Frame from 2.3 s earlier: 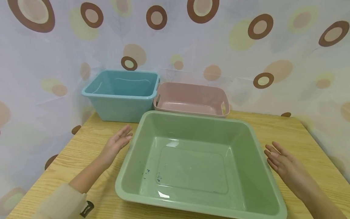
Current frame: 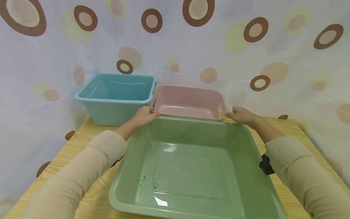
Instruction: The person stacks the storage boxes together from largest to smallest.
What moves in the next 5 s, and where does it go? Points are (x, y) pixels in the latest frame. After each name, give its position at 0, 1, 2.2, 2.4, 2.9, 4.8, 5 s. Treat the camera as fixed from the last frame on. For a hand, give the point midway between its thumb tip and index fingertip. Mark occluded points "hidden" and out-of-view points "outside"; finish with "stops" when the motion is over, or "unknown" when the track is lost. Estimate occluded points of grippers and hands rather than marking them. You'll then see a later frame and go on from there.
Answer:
pink plastic basket with handles: (189, 103) (188, 104) (194, 104) (195, 104) stops
left hand: (161, 112) (163, 114) (169, 116) (169, 113) (169, 108) (166, 106) (166, 104)
right hand: (230, 110) (226, 117) (234, 119) (234, 113) stops

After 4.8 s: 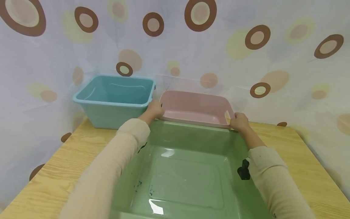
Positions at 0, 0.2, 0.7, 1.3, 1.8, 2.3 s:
pink plastic basket with handles: (196, 109) (197, 109) (200, 104) (199, 98) stops
left hand: (165, 109) (166, 108) (166, 99) (163, 92) (164, 90) (161, 87)
right hand: (233, 121) (233, 119) (241, 111) (240, 97) (245, 95) (244, 95)

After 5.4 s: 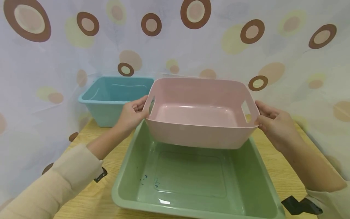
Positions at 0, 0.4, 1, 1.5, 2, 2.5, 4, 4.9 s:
pink plastic basket with handles: (201, 113) (200, 118) (200, 124) (199, 130) (197, 136) (196, 144) (194, 157) (194, 158)
left hand: (155, 102) (151, 109) (150, 115) (148, 121) (146, 127) (147, 135) (148, 148) (148, 151)
right hand: (255, 111) (256, 117) (259, 126) (258, 133) (255, 139) (253, 146) (246, 159) (245, 161)

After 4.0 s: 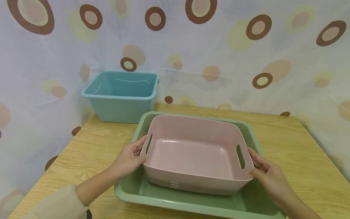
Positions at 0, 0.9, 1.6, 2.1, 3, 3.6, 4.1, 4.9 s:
pink plastic basket with handles: (196, 154) (197, 155) (196, 155) (196, 155) (196, 155) (200, 153) (203, 151) (204, 148)
large green plastic tub: (197, 165) (197, 165) (197, 165) (197, 165) (198, 164) (202, 162) (205, 160) (207, 156)
left hand: (151, 144) (150, 147) (149, 144) (145, 136) (140, 140) (144, 138) (148, 136) (151, 132)
right hand: (249, 157) (248, 159) (249, 154) (255, 147) (259, 151) (261, 149) (264, 148) (264, 145)

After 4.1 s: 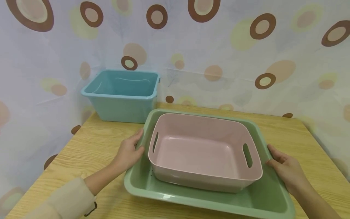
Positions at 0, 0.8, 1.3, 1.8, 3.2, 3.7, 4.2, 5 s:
pink plastic basket with handles: (204, 152) (205, 149) (207, 148) (208, 147) stops
large green plastic tub: (206, 161) (208, 158) (209, 157) (211, 154) stops
right hand: (266, 150) (267, 146) (268, 145) (268, 144) (262, 119) (237, 105) (224, 96) (207, 85)

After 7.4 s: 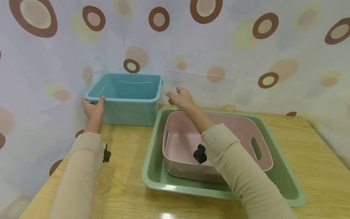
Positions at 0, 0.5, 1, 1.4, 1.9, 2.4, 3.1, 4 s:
right hand: (176, 90) (176, 89) (170, 93) (168, 94) (168, 93) (162, 93) (161, 93) unknown

